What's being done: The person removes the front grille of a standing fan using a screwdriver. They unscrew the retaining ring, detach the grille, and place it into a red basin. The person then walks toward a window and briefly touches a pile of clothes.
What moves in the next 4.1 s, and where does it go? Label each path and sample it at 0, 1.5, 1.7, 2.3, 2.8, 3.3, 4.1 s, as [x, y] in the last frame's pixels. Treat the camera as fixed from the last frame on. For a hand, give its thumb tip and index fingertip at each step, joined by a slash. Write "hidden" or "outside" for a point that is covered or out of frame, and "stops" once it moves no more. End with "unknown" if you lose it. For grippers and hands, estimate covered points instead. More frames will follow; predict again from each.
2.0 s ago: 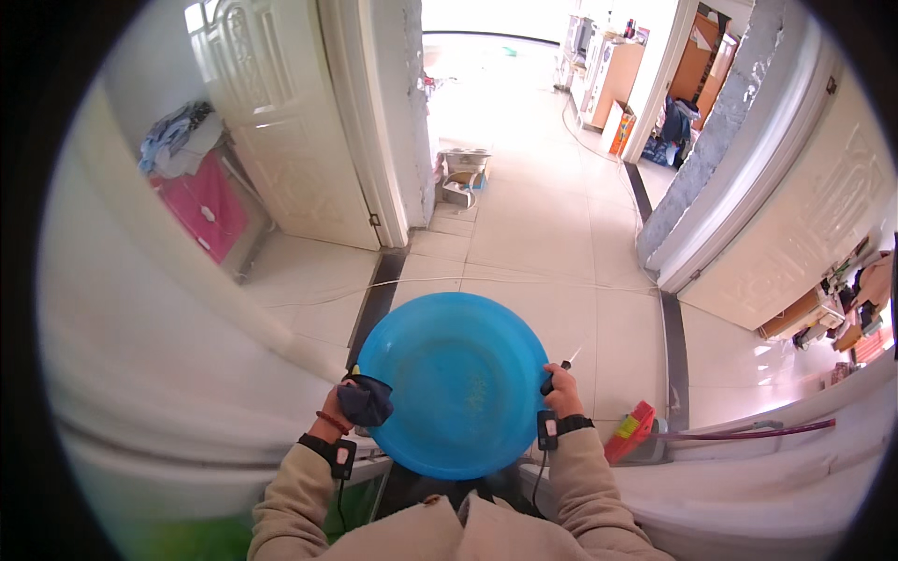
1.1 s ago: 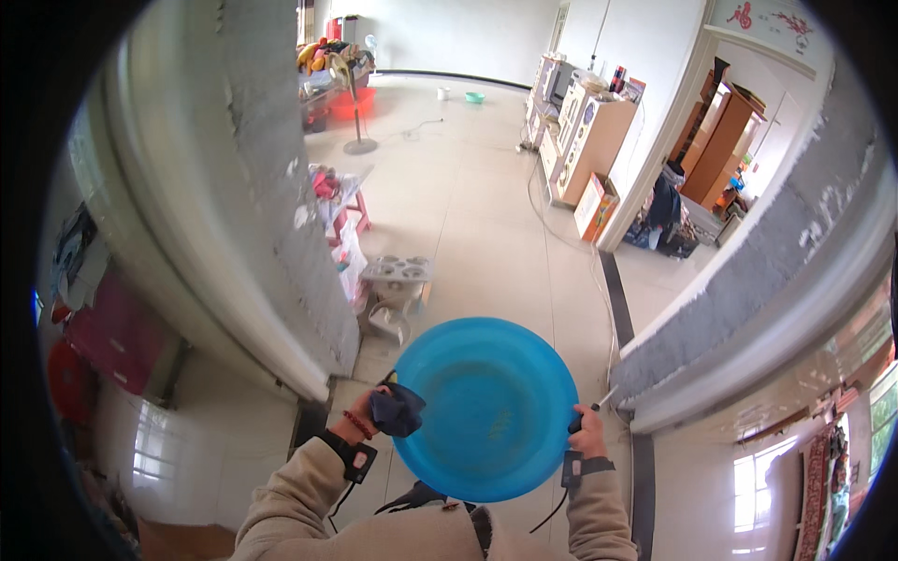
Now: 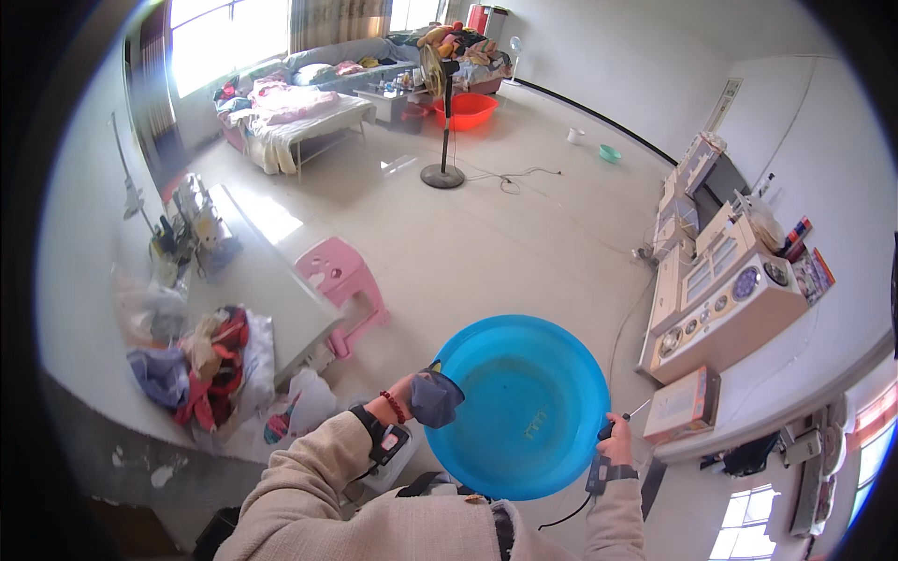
blue plastic basin: [516, 407] [449, 163] [442, 162] [430, 178] [428, 190] [430, 197] [428, 185]
dark blue cloth: [435, 398] [401, 190] [395, 190] [383, 199] [383, 208] [384, 213] [409, 192]
black-handled screwdriver: [622, 419] [498, 174] [490, 172] [468, 192] [462, 202] [463, 207] [450, 178]
left hand: [432, 379]/[438, 381] [409, 160]/[410, 159] [401, 163]/[404, 162] [393, 177]/[395, 182] [392, 189]/[395, 194] [391, 197]/[395, 200] [412, 164]/[419, 169]
right hand: [607, 416]/[606, 418] [490, 171]/[490, 176] [482, 169]/[482, 173] [462, 188]/[462, 192] [456, 198]/[457, 203] [458, 204]/[459, 208] [444, 175]/[444, 179]

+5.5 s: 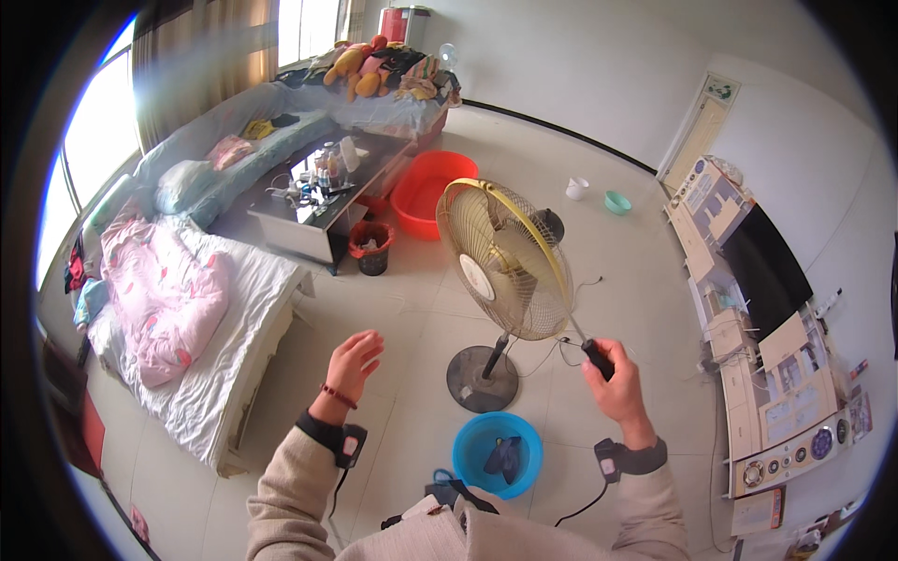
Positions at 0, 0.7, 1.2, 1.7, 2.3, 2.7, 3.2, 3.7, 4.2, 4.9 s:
black-handled screwdriver: [588, 346] [542, 234] [541, 238] [547, 237] [547, 238] [552, 232] [551, 228] stops
yellow fan grille retaining ring: [530, 229] [502, 200] [509, 214] [514, 215] [516, 223] [520, 222] [516, 216] stops
left hand: [370, 337]/[377, 333] [475, 203]/[480, 186] [491, 212]/[501, 202] stops
right hand: [586, 364]/[594, 344] [551, 250]/[552, 230] [551, 251]/[553, 231] [553, 252]/[557, 233] [550, 248]/[551, 243] [551, 238]/[561, 238] [558, 242]/[564, 223] stops

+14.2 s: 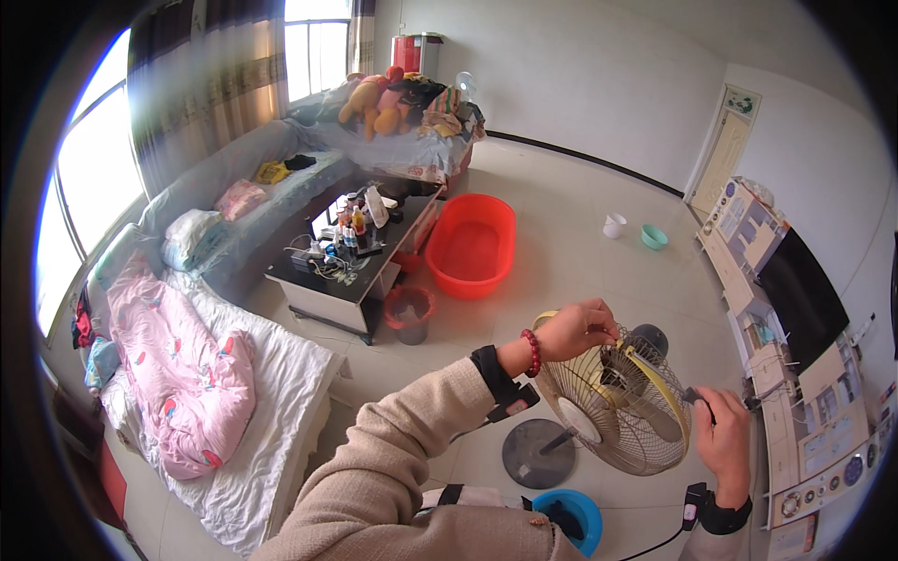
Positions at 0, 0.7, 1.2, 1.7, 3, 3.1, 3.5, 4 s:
black-handled screwdriver: [682, 391] [682, 394] [684, 386] [684, 389] [685, 382] [687, 386] [684, 384] [622, 340]
yellow fan grille retaining ring: [636, 360] [636, 360] [630, 360] [631, 358] [631, 359] [630, 359] [632, 359] [615, 347]
right hand: [696, 410]/[702, 391] [694, 411]/[701, 391] [695, 406]/[704, 385] [696, 407]/[701, 386] [700, 397]/[703, 380] [704, 399]/[704, 383] [680, 402]/[688, 389] [626, 360]/[635, 347]

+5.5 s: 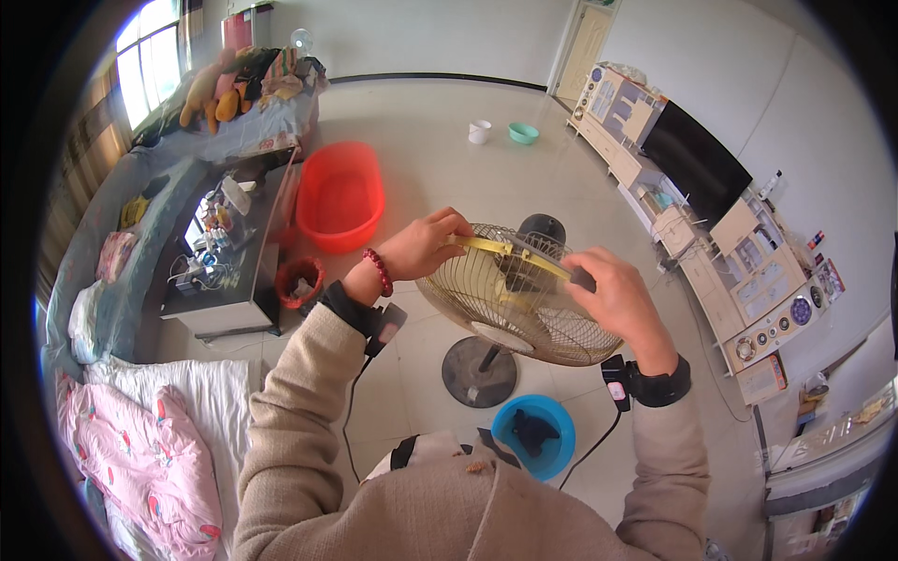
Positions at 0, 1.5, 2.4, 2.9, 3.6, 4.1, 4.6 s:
black-handled screwdriver: [564, 269] [599, 280] [614, 287] [556, 245] [526, 232] [530, 236] [554, 241]
yellow fan grille retaining ring: [512, 251] [530, 258] [530, 253] [531, 255] [518, 244] [517, 249] [522, 250]
left hand: [459, 248]/[466, 236] [470, 277]/[472, 242] [497, 245]/[498, 238] [498, 247]/[502, 240] [501, 248]/[505, 238] [499, 246]/[501, 242] [501, 246]/[498, 239]
right hand: [572, 288]/[572, 270] [587, 302]/[599, 280] [595, 304]/[621, 295] [558, 261]/[565, 250] [535, 247]/[542, 242] [535, 251]/[540, 244] [545, 262]/[564, 249]

